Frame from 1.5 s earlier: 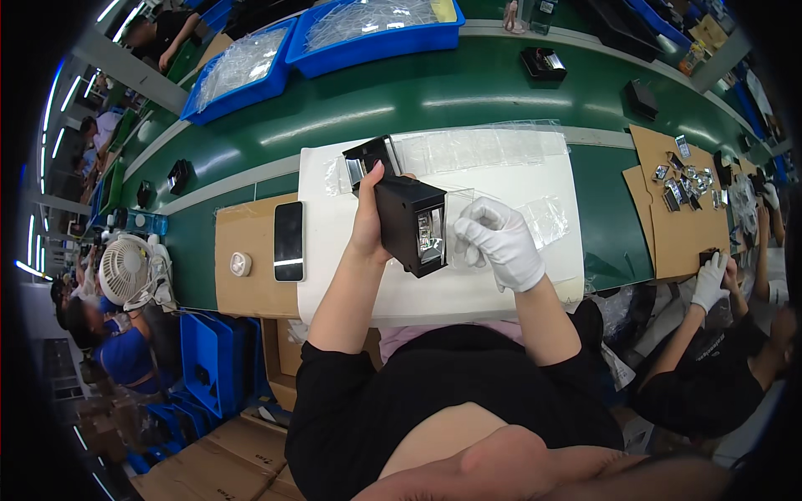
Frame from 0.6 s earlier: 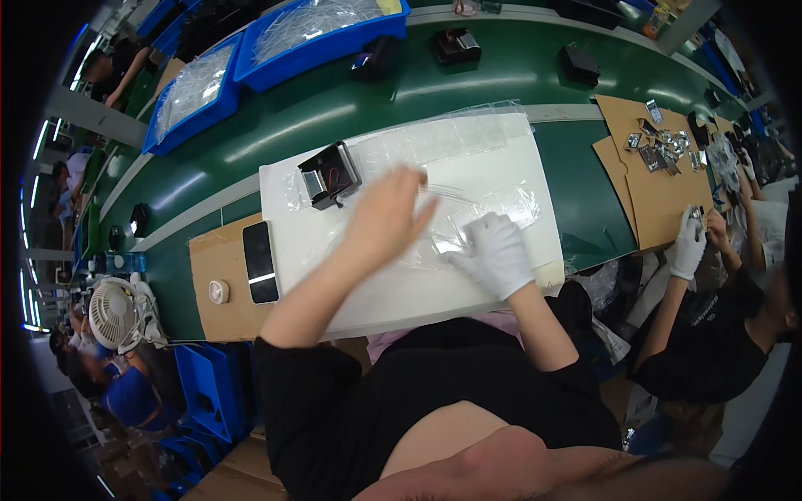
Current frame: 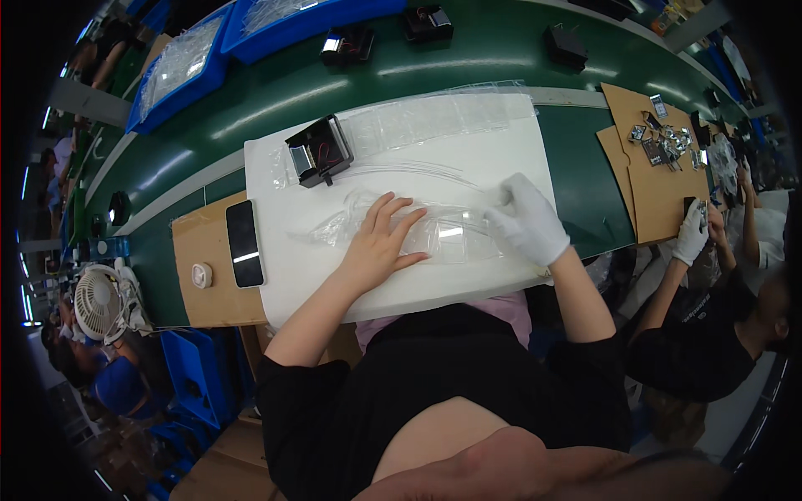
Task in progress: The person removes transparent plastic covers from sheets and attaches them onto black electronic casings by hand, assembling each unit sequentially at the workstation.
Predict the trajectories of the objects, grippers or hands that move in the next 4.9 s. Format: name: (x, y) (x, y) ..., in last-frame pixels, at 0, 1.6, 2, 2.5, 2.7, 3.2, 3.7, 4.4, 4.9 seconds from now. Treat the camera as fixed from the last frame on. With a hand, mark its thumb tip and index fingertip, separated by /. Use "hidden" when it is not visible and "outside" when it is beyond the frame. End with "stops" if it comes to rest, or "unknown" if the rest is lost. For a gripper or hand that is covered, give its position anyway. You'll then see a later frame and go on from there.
black electronic casing: (427, 24) (427, 24) (350, 47) (437, 180) (446, 183) (451, 188) (437, 205) (449, 56) (281, 84)
small transparent cover: hidden (492, 196) (515, 210) (482, 160) (465, 189) (472, 194) (455, 214) hidden hidden
left hand: (424, 245)/(425, 209) (395, 158)/(396, 132) (348, 52)/(342, 44) (457, 120)/(425, 147) (457, 127)/(438, 154) (460, 140)/(443, 160) (448, 161)/(431, 178) (462, 59)/(442, 46) (437, 247)/(426, 235)
right hand: (491, 210)/(503, 204) (520, 187)/(505, 179) (537, 186)/(529, 187) (483, 161)/(479, 168) (469, 181)/(469, 186) (480, 196)/(484, 194) (481, 201)/(483, 191) (482, 202)/(492, 180) (459, 256)/(459, 221)

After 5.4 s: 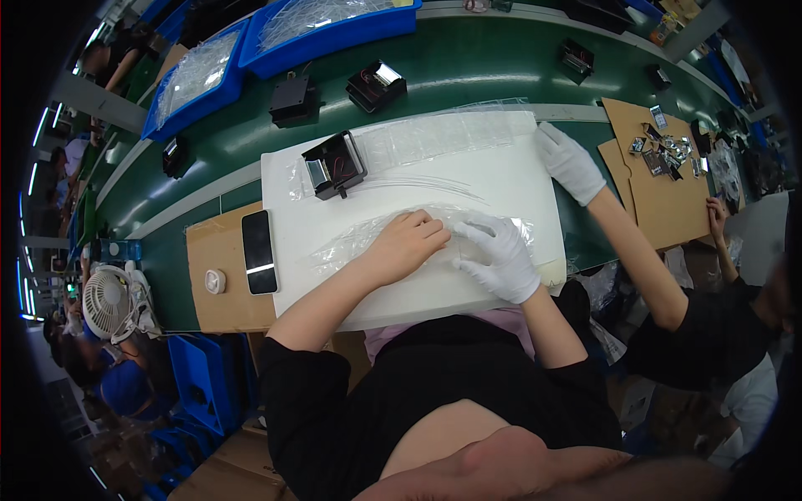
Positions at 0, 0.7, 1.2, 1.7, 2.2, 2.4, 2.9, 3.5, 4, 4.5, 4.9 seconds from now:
black electronic casing: (333, 165) (333, 165) (333, 165) (333, 165) (333, 165) (333, 165) (333, 165) (333, 156) (351, 142) (415, 186) (432, 169)
crinkled clear plastic sheet: (424, 238) (418, 241) (375, 254) (386, 256) (381, 259) (384, 260) (420, 272) stops
small transparent cover: hidden hidden hidden hidden hidden hidden hidden (474, 211) (466, 198) (445, 195) (450, 194)
left hand: (441, 248)/(441, 239) (435, 246)/(435, 235) (433, 256)/(431, 248) (421, 253)/(421, 244) (417, 253)/(412, 239) (412, 254)/(408, 235) (362, 276)/(372, 258) (374, 147)/(370, 120) (321, 144)/(309, 129) (368, 141)/(414, 157) (400, 126)/(417, 142)
right hand: (461, 263)/(457, 226) (501, 217)/(488, 214) (522, 208)/(497, 212) (533, 190)/(502, 200) (514, 182)/(504, 184) (517, 175)/(506, 173) (507, 172)/(502, 169) (492, 189)/(484, 187) (475, 188)/(471, 184) (448, 189)/(447, 195) (450, 191)/(446, 198)

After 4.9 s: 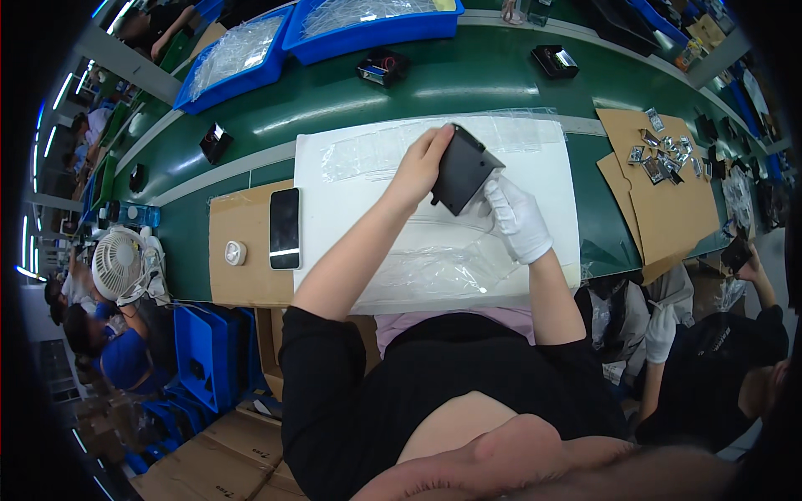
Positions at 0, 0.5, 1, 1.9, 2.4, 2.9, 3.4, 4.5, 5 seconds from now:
black electronic casing: (464, 169) (501, 162) (492, 163) (481, 154) (221, 140) stops
black electronic casing: (381, 68) (381, 68) (381, 68) (381, 68) (381, 68) (381, 68) (241, 109) (299, 166) (299, 166)
black electronic casing: (554, 61) (554, 61) (554, 61) (554, 61) (554, 61) (554, 61) (554, 61) (374, 67) (410, 124)
crinkled clear plastic sheet: (445, 269) (445, 269) (445, 269) (445, 269) (419, 276) (417, 263) (414, 269) (424, 252) (437, 253)
small transparent cover: (482, 192) (511, 179) (488, 176) (486, 172) hidden hidden hidden hidden hidden
left hand: (442, 123)/(454, 141) (476, 122)/(487, 140) (457, 126)/(488, 151) (434, 122)/(461, 140) (458, 207)/(426, 198) (413, 259)/(407, 249) (254, 123)/(244, 104) (368, 88)/(364, 77) (466, 260)/(455, 242)
right hand: (483, 188)/(478, 196) (495, 185)/(499, 192) (526, 157)/(515, 173) (517, 157)/(508, 172) (484, 276)/(481, 245) (460, 270)/(470, 237) (464, 255)/(467, 248) (476, 251)/(482, 249) (490, 246)/(498, 246)

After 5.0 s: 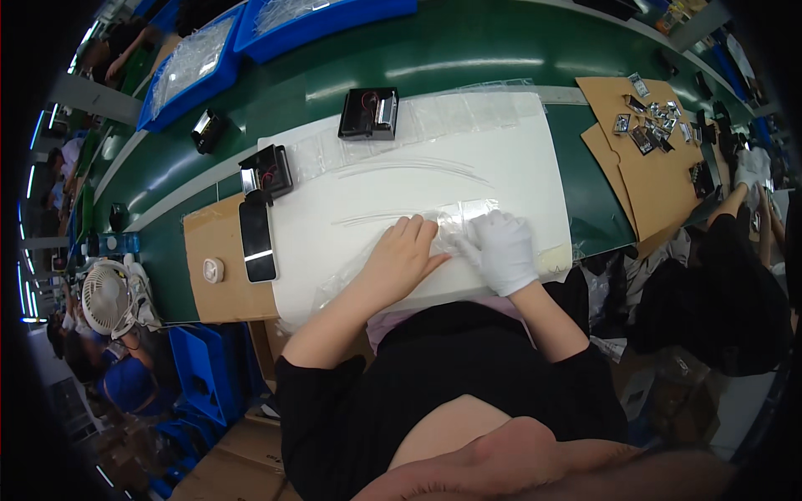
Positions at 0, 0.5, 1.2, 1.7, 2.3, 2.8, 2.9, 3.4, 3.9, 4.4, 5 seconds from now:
black electronic casing: (368, 114) (368, 114) (368, 114) (368, 114) (368, 114) (368, 114) (368, 114) (368, 114) (387, 134) (419, 210) (317, 105)
crinkled clear plastic sheet: (414, 248) (414, 246) (421, 239) (422, 241) (416, 241) (410, 241) (415, 245) (427, 256) (427, 256) (427, 256) (436, 252)
small transparent cover: hidden hidden hidden hidden hidden hidden hidden (595, 193) (484, 178) (451, 202) hidden
left hand: (445, 253)/(431, 236) (444, 243)/(433, 228) (447, 236)/(439, 220) (442, 246)/(443, 220) unknown
right hand: (470, 236)/(478, 235) (490, 220)/(501, 215) (515, 215)/(523, 211) (515, 215)/(526, 217) (555, 186)/(561, 192) (500, 240)/(494, 226) (515, 247)/(510, 232) (589, 213)/(594, 200) (496, 187)/(492, 181) (462, 210)/(457, 206) (510, 259)/(508, 245)

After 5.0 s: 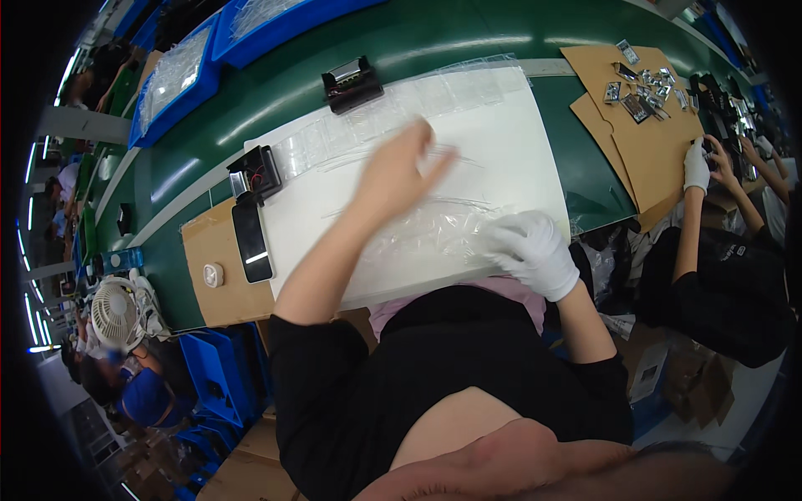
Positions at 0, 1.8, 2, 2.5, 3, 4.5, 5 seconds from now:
black electronic casing: (254, 174) (254, 174) (254, 174) (254, 174) (251, 164) (366, 54) (366, 54)
black electronic casing: (352, 85) (352, 85) (352, 85) (352, 85) (352, 85) (218, 133) (149, 193)
crinkled clear plastic sheet: (426, 238) (386, 219) (385, 219) (381, 214) (353, 223) (394, 222) (602, 265)
small transparent cover: hidden hidden hidden (520, 180) (422, 165) hidden hidden
left hand: (449, 156)/(427, 143) (464, 239)/(466, 184) (465, 239)/(467, 184) (430, 203)/(429, 163) (260, 179)/(251, 168) (265, 133)/(252, 131) (444, 221)/(451, 208)
right hand: (503, 239)/(500, 225) (477, 253)/(482, 228) (486, 269)/(487, 257) (548, 201)/(540, 178) (423, 178)/(421, 161) (463, 202)/(463, 192) (642, 258)/(648, 266)

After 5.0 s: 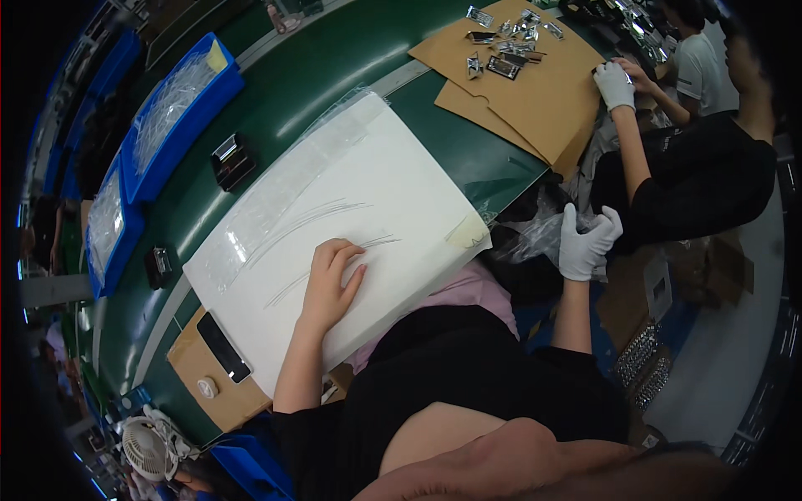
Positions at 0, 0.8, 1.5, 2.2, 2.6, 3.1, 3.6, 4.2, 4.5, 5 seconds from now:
clear sheet of plastic covers: (286, 188) (286, 188) (301, 193) (314, 203) (361, 256) (347, 243) (348, 248) (353, 251) (354, 250) (358, 267)
left hand: (362, 269)/(362, 255) (333, 244)/(326, 226) (298, 227)/(266, 197) (261, 272)/(247, 265) (289, 311)/(282, 307) (279, 285)/(269, 270) (319, 261)/(314, 246) (330, 253)/(324, 234) (338, 246)/(330, 232) (345, 266)/(339, 259)
right hand: (576, 207)/(585, 212) (525, 225)/(524, 220) (316, 196)/(303, 161) (366, 158)/(371, 153) (418, 170)/(416, 166) (375, 230)/(362, 201) unknown

